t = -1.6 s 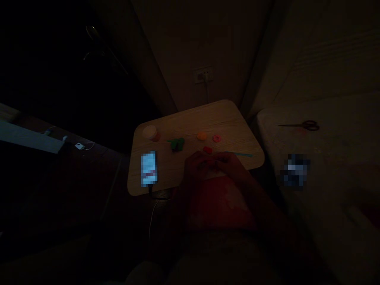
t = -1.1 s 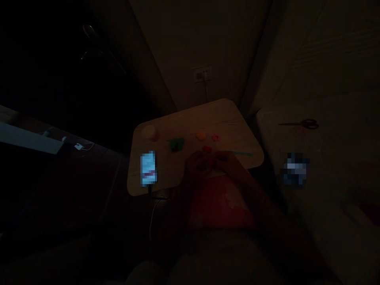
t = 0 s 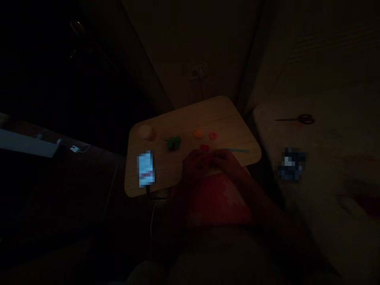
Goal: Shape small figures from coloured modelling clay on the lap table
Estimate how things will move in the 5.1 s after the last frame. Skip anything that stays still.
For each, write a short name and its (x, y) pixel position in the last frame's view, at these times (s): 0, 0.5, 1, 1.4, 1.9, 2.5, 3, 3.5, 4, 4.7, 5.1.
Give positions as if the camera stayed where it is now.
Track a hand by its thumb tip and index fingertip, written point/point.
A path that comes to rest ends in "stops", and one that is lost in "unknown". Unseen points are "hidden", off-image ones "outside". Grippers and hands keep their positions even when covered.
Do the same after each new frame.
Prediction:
small red clay piece: (208, 158) (207, 158) (204, 151) (206, 153) (205, 153) (203, 161) (206, 152) (198, 155) (209, 156) stops
left hand: (210, 160)/(210, 159) (209, 159)/(210, 158) (200, 153)/(200, 150) (205, 156)/(205, 155) (201, 153)/(203, 156) (204, 156)/(201, 159) (201, 153)/(203, 151) (195, 151)/(199, 149) (198, 153)/(199, 150) (197, 159)/(202, 152) (209, 158)/(209, 156)
right hand: (209, 160)/(209, 163) (210, 161)/(210, 163) (213, 152)/(213, 152) (212, 158)/(210, 153) (214, 153)/(210, 154) (211, 156)/(215, 160) (212, 157)/(209, 154) (214, 153)/(214, 164) (209, 159)/(209, 155) stops

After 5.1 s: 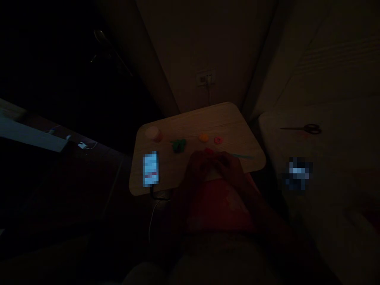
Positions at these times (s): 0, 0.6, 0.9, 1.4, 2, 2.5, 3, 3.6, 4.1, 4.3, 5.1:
teal plastic sculpting tool: (242, 156) (235, 155) (230, 156) (221, 159) (216, 161) (218, 158) (224, 158) (236, 157) stops
right hand: (213, 160)/(213, 159) (234, 156)/(232, 154) (230, 157)/(228, 156) (222, 163)/(216, 162) (217, 161)/(217, 160) (215, 160)/(218, 160) (226, 158)/(223, 160) (212, 162)/(209, 161) (210, 163)/(208, 162) (210, 164)/(208, 164) (209, 163)/(210, 165)

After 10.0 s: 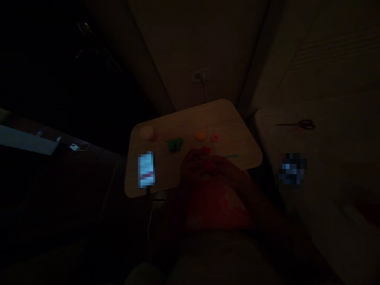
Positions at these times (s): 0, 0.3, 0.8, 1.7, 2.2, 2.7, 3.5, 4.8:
small red clay piece: (207, 164) (207, 165) (208, 167) (208, 163) (210, 155) (207, 160) stops
teal plastic sculpting tool: (229, 156) (229, 156) (229, 156) (229, 156) (225, 157) (222, 157) (213, 156) (215, 155)
left hand: (211, 169)/(210, 164) (211, 169)/(209, 166) (213, 171)/(211, 168) (210, 168)/(208, 160) (210, 160)/(208, 157) (208, 162)/(210, 157) (207, 163)/(207, 157) (207, 159)/(209, 156)
right hand: (210, 167)/(206, 163) (209, 169)/(206, 165) (210, 172)/(207, 167) (210, 165)/(206, 161) (212, 160)/(210, 157) (225, 156)/(223, 155) (211, 155)/(212, 154) (217, 151)/(215, 154)

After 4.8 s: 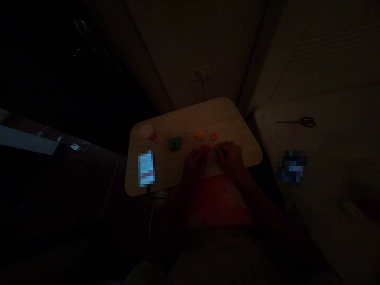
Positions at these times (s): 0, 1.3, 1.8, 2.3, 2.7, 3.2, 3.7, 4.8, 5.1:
teal plastic sculpting tool: (214, 153) (212, 156) (210, 158) (211, 158) (211, 158) (210, 157) (214, 160) (209, 157) (208, 157)
right hand: (217, 149)/(215, 153) (211, 154)/(211, 156) (211, 154)/(212, 154) (212, 153)/(213, 154) (212, 152)/(213, 154) (213, 151)/(213, 153) (216, 150)/(215, 157) (208, 152)/(210, 154) (209, 153)/(210, 154)

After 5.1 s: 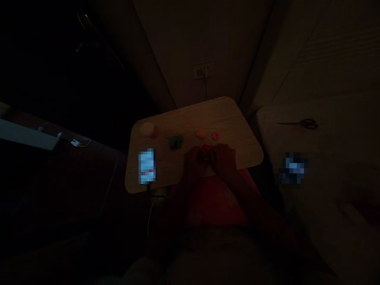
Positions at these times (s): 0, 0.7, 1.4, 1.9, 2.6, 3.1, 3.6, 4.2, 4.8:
teal plastic sculpting tool: (209, 157) (214, 154) (218, 152) (216, 153) (212, 153) (212, 153) (215, 149) stops
right hand: (209, 152)/(211, 153) (208, 151)/(211, 150) (224, 146)/(223, 151) (218, 147)/(218, 152) (214, 148)/(215, 152) (214, 147)/(215, 152) (220, 146)/(221, 142) stops

